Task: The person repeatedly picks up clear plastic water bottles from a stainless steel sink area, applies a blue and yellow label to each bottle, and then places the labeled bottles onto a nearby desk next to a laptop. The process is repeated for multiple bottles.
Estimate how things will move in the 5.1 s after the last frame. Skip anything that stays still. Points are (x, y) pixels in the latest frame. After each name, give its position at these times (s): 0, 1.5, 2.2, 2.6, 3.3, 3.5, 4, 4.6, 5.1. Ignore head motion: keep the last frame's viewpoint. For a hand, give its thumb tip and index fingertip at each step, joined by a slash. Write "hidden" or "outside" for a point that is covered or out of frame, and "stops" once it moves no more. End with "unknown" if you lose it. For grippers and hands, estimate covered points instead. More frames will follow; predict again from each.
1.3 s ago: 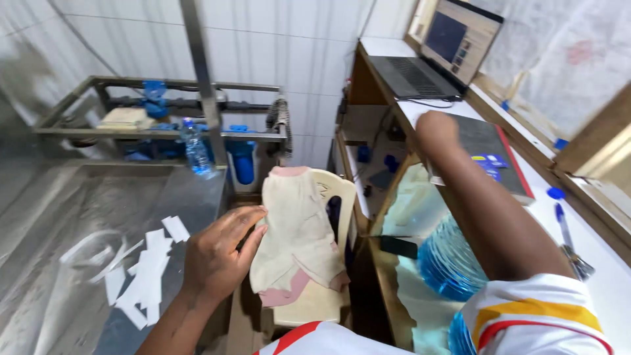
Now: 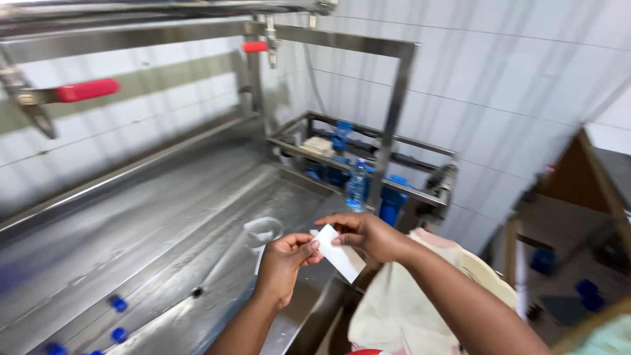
clear water bottle with blue cap: (357, 186) (357, 186) (357, 186) (357, 186) (338, 196) (317, 194) (272, 206) (276, 208) (279, 210)
blue and yellow label: (340, 253) (288, 229) (313, 215) (363, 208) (382, 218) (348, 226) (291, 245) stops
white label backing paper: (340, 253) (307, 228) hidden hidden hidden hidden hidden hidden hidden
left hand: (318, 243)/(317, 239) (306, 235)/(309, 234) (299, 205)/(306, 221) (341, 208)/(348, 220) (343, 201)/(338, 198) (315, 197)/(320, 200) (270, 212)/(260, 204) (270, 211)/(265, 207) (272, 215)/(267, 209)
right hand: (332, 243)/(317, 226) (316, 226)/(300, 228) (322, 214)/(316, 220) (374, 213)/(375, 211) (393, 213)/(394, 213) (358, 215)/(359, 216) (302, 230)/(304, 230) stops

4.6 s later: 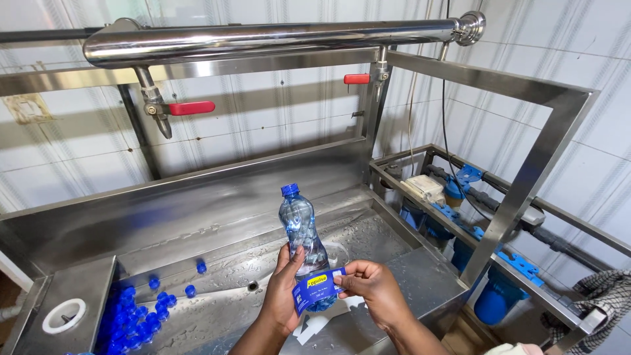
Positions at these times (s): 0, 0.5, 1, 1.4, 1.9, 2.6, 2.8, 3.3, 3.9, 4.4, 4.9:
clear water bottle with blue cap: (306, 247) (305, 250) (305, 259) (287, 271) (268, 305) (166, 351) outside outside outside hidden hidden
blue and yellow label: (318, 289) (316, 293) (311, 309) (300, 314) (300, 344) outside outside hidden hidden hidden hidden
pile of white backing papers: (323, 319) (323, 319) (323, 319) (323, 319) (323, 319) (323, 319) (323, 319) (323, 319) (323, 319) (334, 307) (317, 297)
left hand: (301, 247)/(304, 240) (301, 252)/(304, 243) (294, 266)/(306, 253) (278, 278)/(286, 253) (270, 299)/(275, 265) (205, 330)/(171, 317) (159, 350)/(92, 348) outside outside/(168, 331) (334, 339)/(313, 295) (303, 275)/(306, 270)
right hand: (334, 278)/(337, 279) (331, 281)/(335, 281) (330, 282)/(337, 281) (318, 282)/(294, 261) (304, 305)/(268, 327) outside/(182, 349) outside outside outside (339, 309)/(346, 279) (307, 273)/(307, 261)

